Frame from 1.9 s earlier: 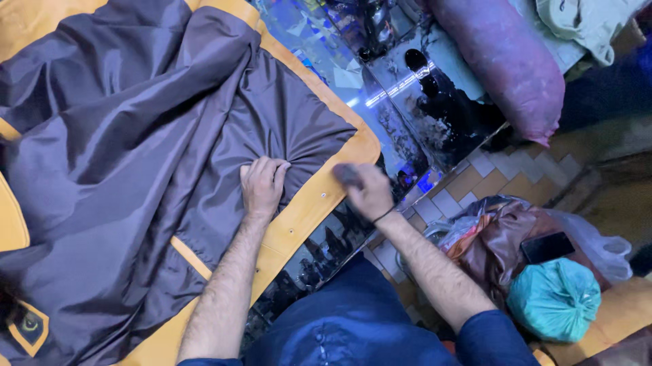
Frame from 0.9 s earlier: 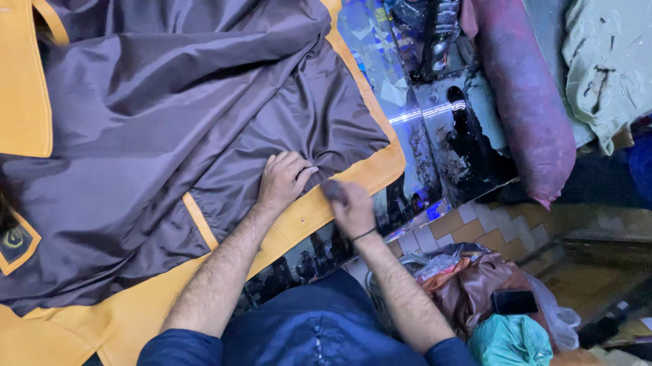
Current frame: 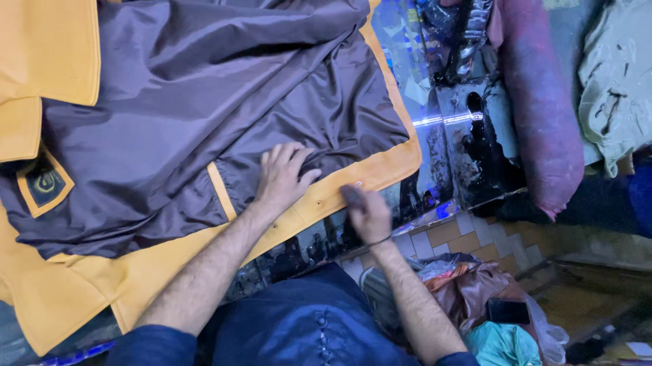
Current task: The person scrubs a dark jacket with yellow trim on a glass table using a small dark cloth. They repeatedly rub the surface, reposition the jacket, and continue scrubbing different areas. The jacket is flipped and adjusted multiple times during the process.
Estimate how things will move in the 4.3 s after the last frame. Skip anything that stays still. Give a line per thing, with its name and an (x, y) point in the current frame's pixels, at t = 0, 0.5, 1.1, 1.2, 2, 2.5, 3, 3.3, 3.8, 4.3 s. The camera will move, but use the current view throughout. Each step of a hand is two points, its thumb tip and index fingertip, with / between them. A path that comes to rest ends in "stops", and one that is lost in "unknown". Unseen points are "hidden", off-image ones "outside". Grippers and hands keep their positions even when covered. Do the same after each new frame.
small folded dark cloth pad: (352, 196) (300, 220) (275, 221) (335, 191) (265, 223) (228, 249) (248, 262) (220, 260) (226, 281) (288, 241)
left hand: (315, 173)/(308, 154) (287, 176)/(279, 175) (288, 178)/(280, 176) (290, 177)/(282, 175) (220, 201)/(200, 179) (208, 183)/(202, 183) (204, 181)/(197, 182) (199, 183)/(194, 183) (195, 184)/(188, 186) (185, 187)/(180, 188)
right hand: (349, 202)/(346, 190) (324, 210)/(321, 191) (301, 208)/(297, 195) (314, 206)/(316, 193) (275, 228)/(269, 210) (247, 251)/(229, 233) (266, 260)/(253, 241) (242, 263)/(228, 243) (244, 292)/(228, 278) (296, 253)/(288, 238)

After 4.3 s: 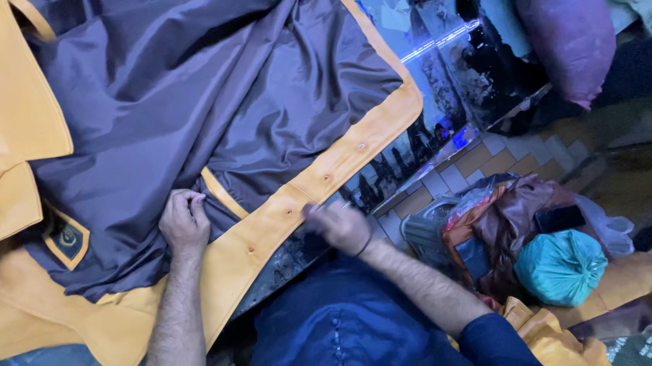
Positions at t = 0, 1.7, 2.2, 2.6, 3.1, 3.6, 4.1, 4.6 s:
yellow leather jacket with dark lining: (158, 107) (152, 47) (137, 48) (126, 49) (122, 44) (164, 73) (127, 5) outside
small folded dark cloth pad: (312, 215) (443, 113) (438, 108) (332, 107) (272, 86) (283, 70) (288, 60) (289, 38)
left hand: (198, 195)/(193, 197) (324, 33)/(333, 9) unknown
right hand: (323, 224)/(310, 212) (440, 113)/(449, 103) (438, 106)/(445, 96) (337, 97)/(336, 88) (273, 72)/(275, 64) (281, 57)/(279, 46) (284, 42)/(285, 28) (286, 19)/(284, 7)

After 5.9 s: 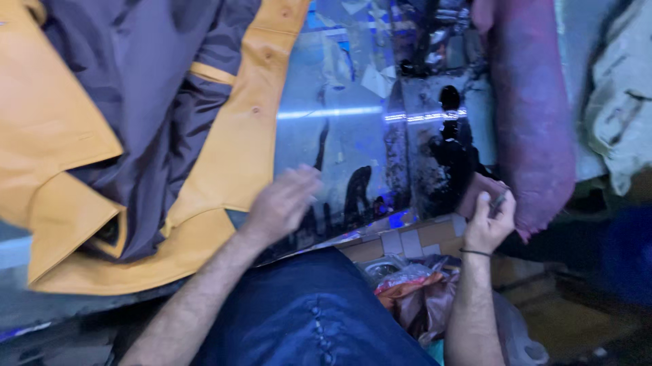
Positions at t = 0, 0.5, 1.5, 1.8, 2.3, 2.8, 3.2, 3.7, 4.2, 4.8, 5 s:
small folded dark cloth pad: (483, 196) (471, 138) (439, 180) (439, 165) (492, 154) (480, 140) (471, 157) (437, 185) (466, 168) (462, 173) (433, 176)
left hand: (315, 211)/(321, 193) (280, 179)/(270, 142) (281, 176)/(271, 140) (281, 175)/(272, 139) (283, 174)/(273, 138) (283, 175)/(273, 138) (283, 172)/(273, 135) (283, 173)/(273, 137) (281, 173)/(273, 136) (209, 159)/(195, 133) (200, 144)/(181, 128)
right hand: (484, 195)/(497, 185) (469, 142)/(480, 134) (450, 178)/(449, 168) (457, 177)/(454, 169) (476, 160)/(479, 155) (466, 155)/(467, 147) (464, 168)/(467, 165) (450, 179)/(446, 172) (460, 166)/(467, 162) (457, 187)/(460, 175) (435, 185)/(440, 178)

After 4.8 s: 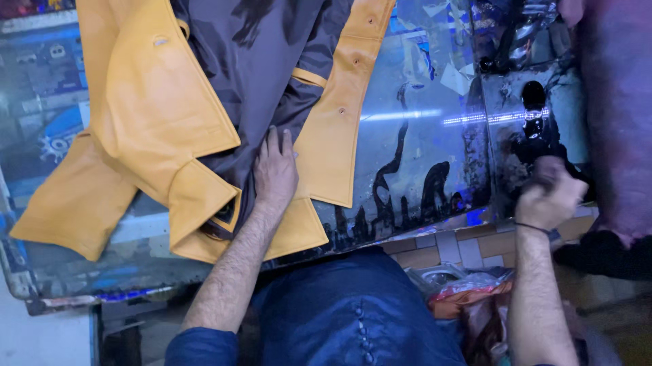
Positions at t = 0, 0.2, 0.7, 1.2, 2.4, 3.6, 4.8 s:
yellow leather jacket with dark lining: (250, 51) (250, 51) (250, 51) (250, 51) (250, 51) (248, 86) (231, 85)
small folded dark cloth pad: (547, 173) (514, 175) (360, 151) (339, 131) (362, 181) (323, 195) (287, 209)
left hand: (296, 156)/(285, 132) (290, 142)/(274, 128) (282, 145)/(279, 149) (282, 154)/(280, 158) (270, 211)/(257, 198) (259, 194)/(253, 199) (240, 231)/(250, 194)
right hand: (541, 188)/(545, 174) (516, 184)/(522, 177) (340, 183)/(334, 161) (309, 194)/(290, 173) (351, 209)/(343, 186) (325, 193)/(328, 182) (274, 225)/(273, 209)

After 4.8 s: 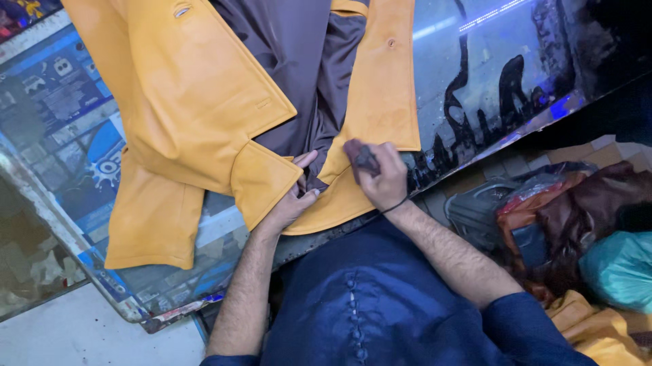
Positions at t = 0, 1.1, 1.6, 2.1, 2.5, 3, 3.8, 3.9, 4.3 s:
yellow leather jacket with dark lining: (285, 36) (285, 36) (285, 36) (285, 36) (278, 11) outside outside outside (98, 85)
small folded dark cloth pad: (361, 157) (361, 132) (349, 127) (390, 123) (379, 178) (382, 145) hidden hidden outside
left hand: (315, 196)/(314, 155) (307, 148)/(309, 152) (301, 150)/(302, 151) (310, 157)/(309, 152) (307, 155)/(276, 123) (211, 120)/(210, 112) outside (118, 154)/(52, 99) (378, 177)/(371, 137)
right hand: (351, 178)/(348, 160) (349, 151)/(352, 136) (338, 150)/(341, 137) (380, 140)/(388, 129) (379, 174)/(376, 163) (380, 139)/(376, 122) unknown

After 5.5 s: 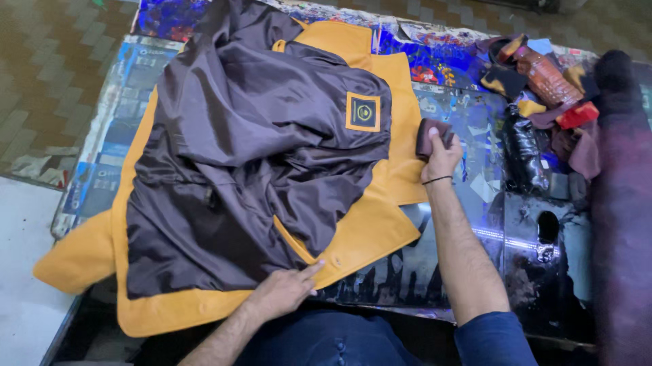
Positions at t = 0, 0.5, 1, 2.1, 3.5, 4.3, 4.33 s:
yellow leather jacket with dark lining: (260, 158) (280, 139) stops
small folded dark cloth pad: (434, 138) (455, 161) (438, 139) (421, 171) (430, 149) (429, 173) (430, 172)
left hand: (313, 295)/(305, 289) (400, 192)/(409, 179) (391, 177)/(395, 138) (386, 149)/(380, 149) (394, 136)/(391, 132) (387, 153)/(386, 138) (387, 153)/(386, 138)
right hand: (432, 124)/(439, 121) (470, 163)/(461, 157) (447, 132)/(450, 127) (423, 164)/(431, 155) (440, 141)/(441, 133) (427, 167)/(433, 161) (427, 167)/(433, 161)

